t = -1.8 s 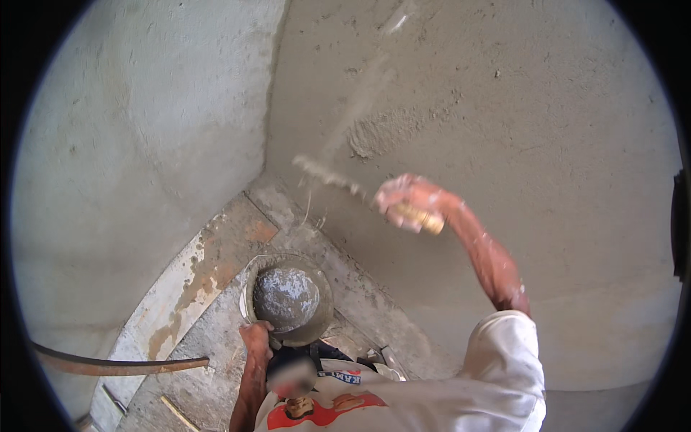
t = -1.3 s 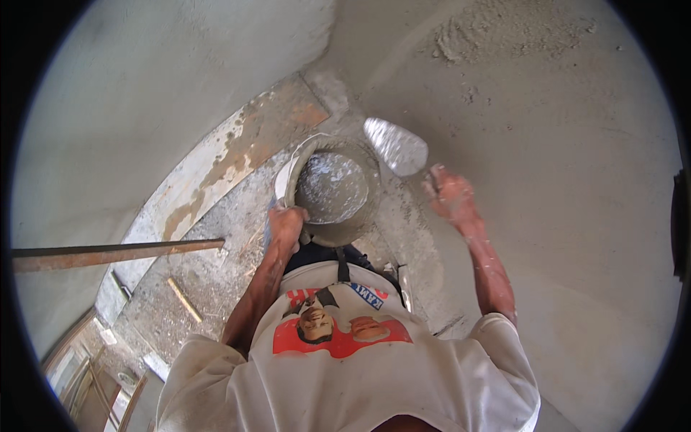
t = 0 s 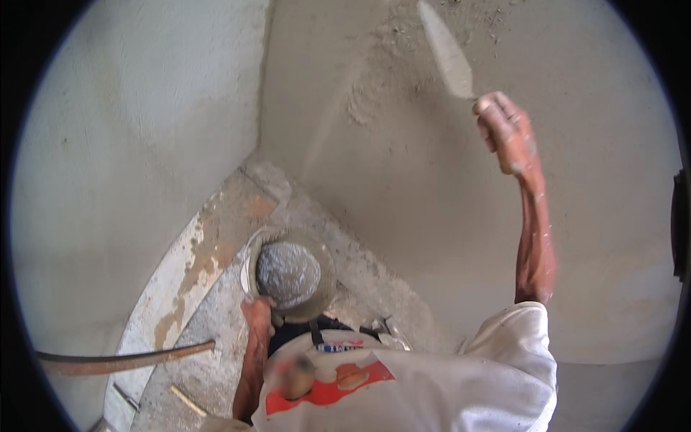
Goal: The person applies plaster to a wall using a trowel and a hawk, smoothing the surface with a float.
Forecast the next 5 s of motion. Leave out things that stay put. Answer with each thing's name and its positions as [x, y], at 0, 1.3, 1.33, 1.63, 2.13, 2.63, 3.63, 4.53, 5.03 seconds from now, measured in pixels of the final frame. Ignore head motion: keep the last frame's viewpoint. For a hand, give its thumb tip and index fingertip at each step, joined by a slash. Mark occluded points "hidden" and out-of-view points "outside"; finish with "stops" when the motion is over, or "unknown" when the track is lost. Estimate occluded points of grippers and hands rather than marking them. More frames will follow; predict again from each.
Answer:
white plaster bucket with wire handle: [289, 273] [287, 270] [290, 267] [308, 254] [315, 265] [325, 259] [317, 275] [331, 273] [346, 275]
pointed trowel with wooden handle: [453, 63] [389, 140] [383, 150] [334, 249] [342, 251] [390, 211] [519, 141] [400, 213] [383, 255]
left hand: [276, 301]/[270, 297] [272, 300]/[268, 300] [274, 295]/[269, 296] [291, 274]/[286, 267] [292, 286]/[289, 283] [303, 276]/[300, 271] [295, 295]/[291, 289] [304, 292]/[300, 287] [319, 292]/[316, 287]
right hand: [486, 110]/[485, 119] [399, 171]/[402, 176] [394, 184]/[398, 186] [355, 267]/[353, 260] [374, 252]/[371, 253] [416, 235]/[418, 226] [521, 180]/[518, 190] [434, 228]/[433, 235] [409, 277]/[408, 271]

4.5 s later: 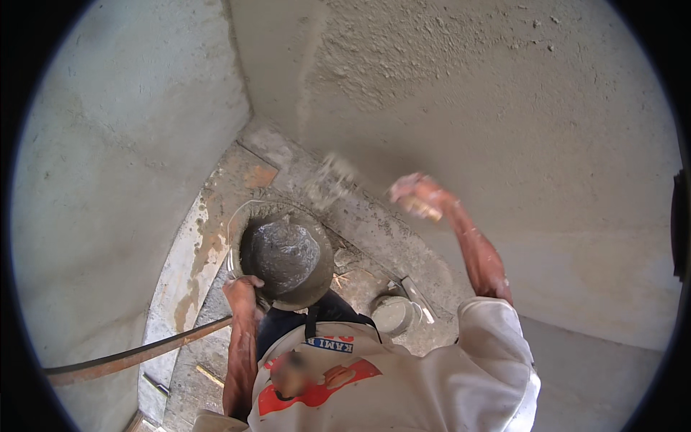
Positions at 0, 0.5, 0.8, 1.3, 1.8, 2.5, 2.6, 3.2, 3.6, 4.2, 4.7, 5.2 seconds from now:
white plaster bucket with wire handle: [283, 257] [297, 259] [318, 248] [297, 252] [332, 259] [320, 255] [306, 247] [316, 264] [301, 270] [310, 271] [287, 255] [282, 240]
pointed trowel with wooden handle: [351, 178] [342, 229] [328, 241] [597, 38] [344, 244] [645, 109] [571, 113] [336, 264] [542, 119] [324, 266] [373, 158] [310, 222]
left hand: [256, 282]/[252, 277] [268, 282]/[265, 276] [274, 281]/[271, 274] [267, 274]/[262, 267] [293, 278]/[286, 266] [275, 274]/[276, 271] [273, 268]/[274, 264] [281, 284]/[275, 273] [275, 291]/[271, 286] [286, 292]/[280, 279] [269, 281]/[263, 275] [265, 262]/[260, 255]
right hand: [395, 193]/[397, 200] [376, 252]/[375, 244] [357, 263]/[356, 248] [609, 85]/[589, 94] [368, 269]/[369, 265] [642, 152]/[624, 163] [591, 180]/[579, 176] [371, 274]/[372, 262] [551, 162]/[539, 176] [344, 282]/[345, 276] [391, 179]/[393, 188] [334, 242]/[331, 233]

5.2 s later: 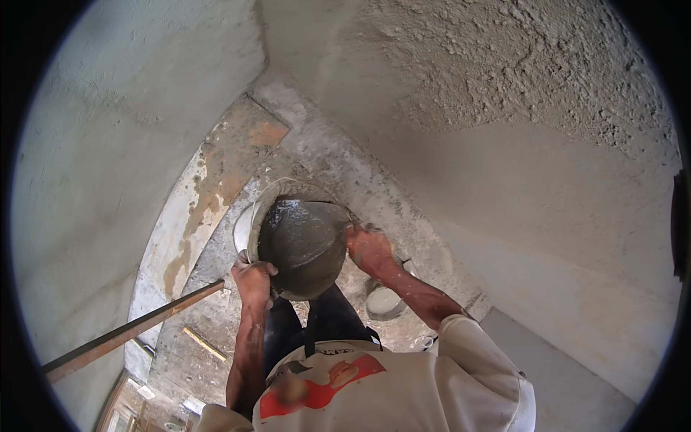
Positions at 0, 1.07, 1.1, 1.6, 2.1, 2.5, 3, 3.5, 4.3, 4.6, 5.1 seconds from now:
white plaster bucket with wire handle: [294, 240] [238, 272] [235, 274] [207, 267] [227, 222] [231, 226] [239, 208] [245, 194] [246, 176] [250, 191] [253, 208]
pointed trowel with wooden handle: [328, 214] [294, 229] [285, 238] [235, 269] [348, 60] [272, 195] [252, 224] [331, 102] [254, 204] [262, 197] [313, 161]
left hand: [270, 267]/[264, 257] [216, 296]/[211, 289] [214, 298]/[209, 290] [190, 297]/[183, 281] [209, 254]/[202, 246] [210, 258]/[203, 247] [217, 237]/[210, 229] [234, 213]/[232, 213] [231, 197]/[224, 194] [232, 211]/[233, 214] [238, 227]/[232, 223]
right hand: [356, 243]/[353, 230] [335, 259]/[338, 246] [324, 266]/[326, 252] [261, 284]/[269, 273] [355, 96]/[362, 101] [298, 221]/[297, 211] [275, 231]/[279, 224] [336, 125]/[340, 128] [270, 213]/[274, 207] [285, 197]/[290, 198] [332, 187]/[332, 178]

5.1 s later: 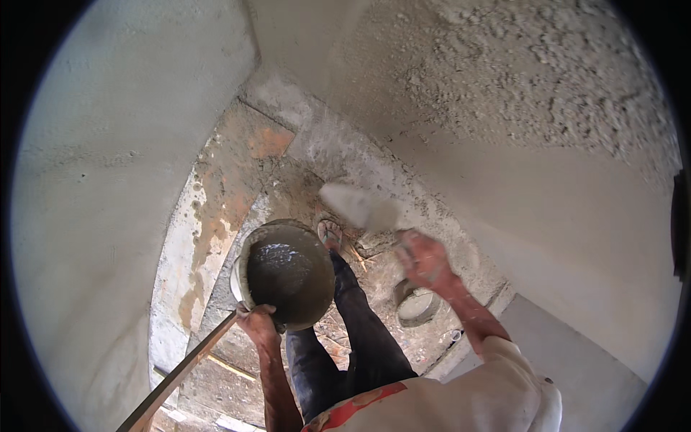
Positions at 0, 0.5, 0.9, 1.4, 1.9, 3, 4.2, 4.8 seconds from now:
white plaster bucket with wire handle: [283, 275] [294, 281] [284, 290] [314, 280] [341, 271] [373, 288] [370, 291] [313, 312]
pointed trowel with wooden handle: [366, 210] [314, 270] [306, 277] [380, 237] [323, 282] [363, 268] [367, 270] [445, 140]
left hand: [268, 307]/[258, 302] [279, 368]/[263, 364] [288, 327]/[274, 312] [323, 313]/[311, 303] [378, 313]/[368, 309] [425, 340]/[419, 336] [405, 341]/[399, 332] [323, 365]/[308, 352]
right hand: [400, 249]/[397, 234] [340, 336]/[338, 320] [366, 273]/[364, 273] [442, 266]/[438, 253] [395, 301]/[393, 290] [437, 313]/[435, 303] [422, 311]/[421, 303] [486, 229]/[476, 234]

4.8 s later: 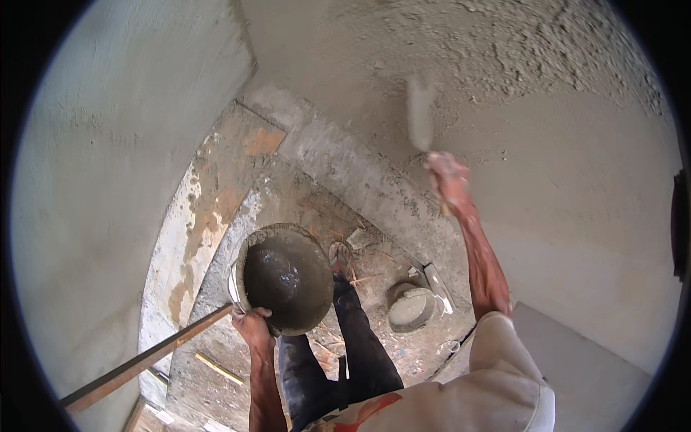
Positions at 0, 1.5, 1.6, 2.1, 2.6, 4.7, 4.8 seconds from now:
white plaster bucket with wire handle: [282, 280] [272, 219] stops
pointed trowel with wooden handle: [421, 121] [281, 227] stops
long rectangular plastering float: [438, 288] [438, 288] [438, 288] [438, 274] [437, 277] hidden hidden
left hand: [267, 310]/[254, 294] [296, 315]/[278, 306] [323, 324]/[298, 305] [368, 315]/[353, 298] [377, 312]/[365, 295] unknown
right hand: [434, 166]/[428, 178] [383, 301]/[385, 292] [411, 292]/[410, 294] [445, 281]/[450, 275] [449, 283]/[451, 283] unknown

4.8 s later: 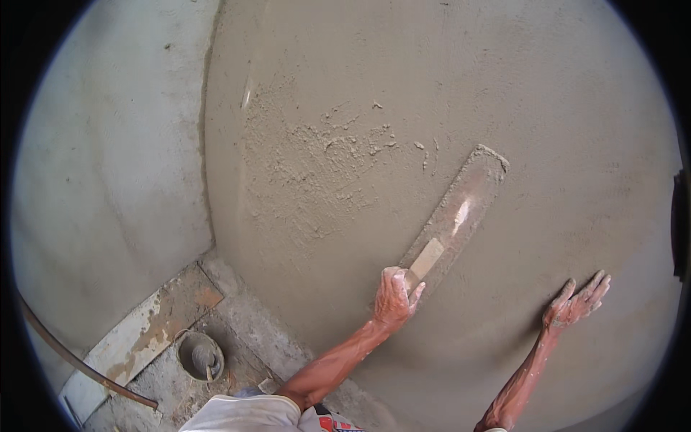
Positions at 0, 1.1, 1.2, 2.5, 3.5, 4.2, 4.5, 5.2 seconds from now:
long rectangular plastering float: [445, 233] [335, 166] [322, 155] [301, 169] [259, 83] [250, 110] [257, 154] [263, 172]
left hand: [418, 284]/[403, 270] [336, 172]/[319, 178] [315, 148]/[300, 157] [290, 166]/[275, 173] [269, 42]/[260, 38] [245, 88]/[235, 86] [244, 165]/[236, 158] [246, 183]/[238, 174]
right hand: [577, 281]/[602, 271] [571, 280]/[594, 270] [570, 278]/[593, 269] [541, 261]/[568, 256] unknown

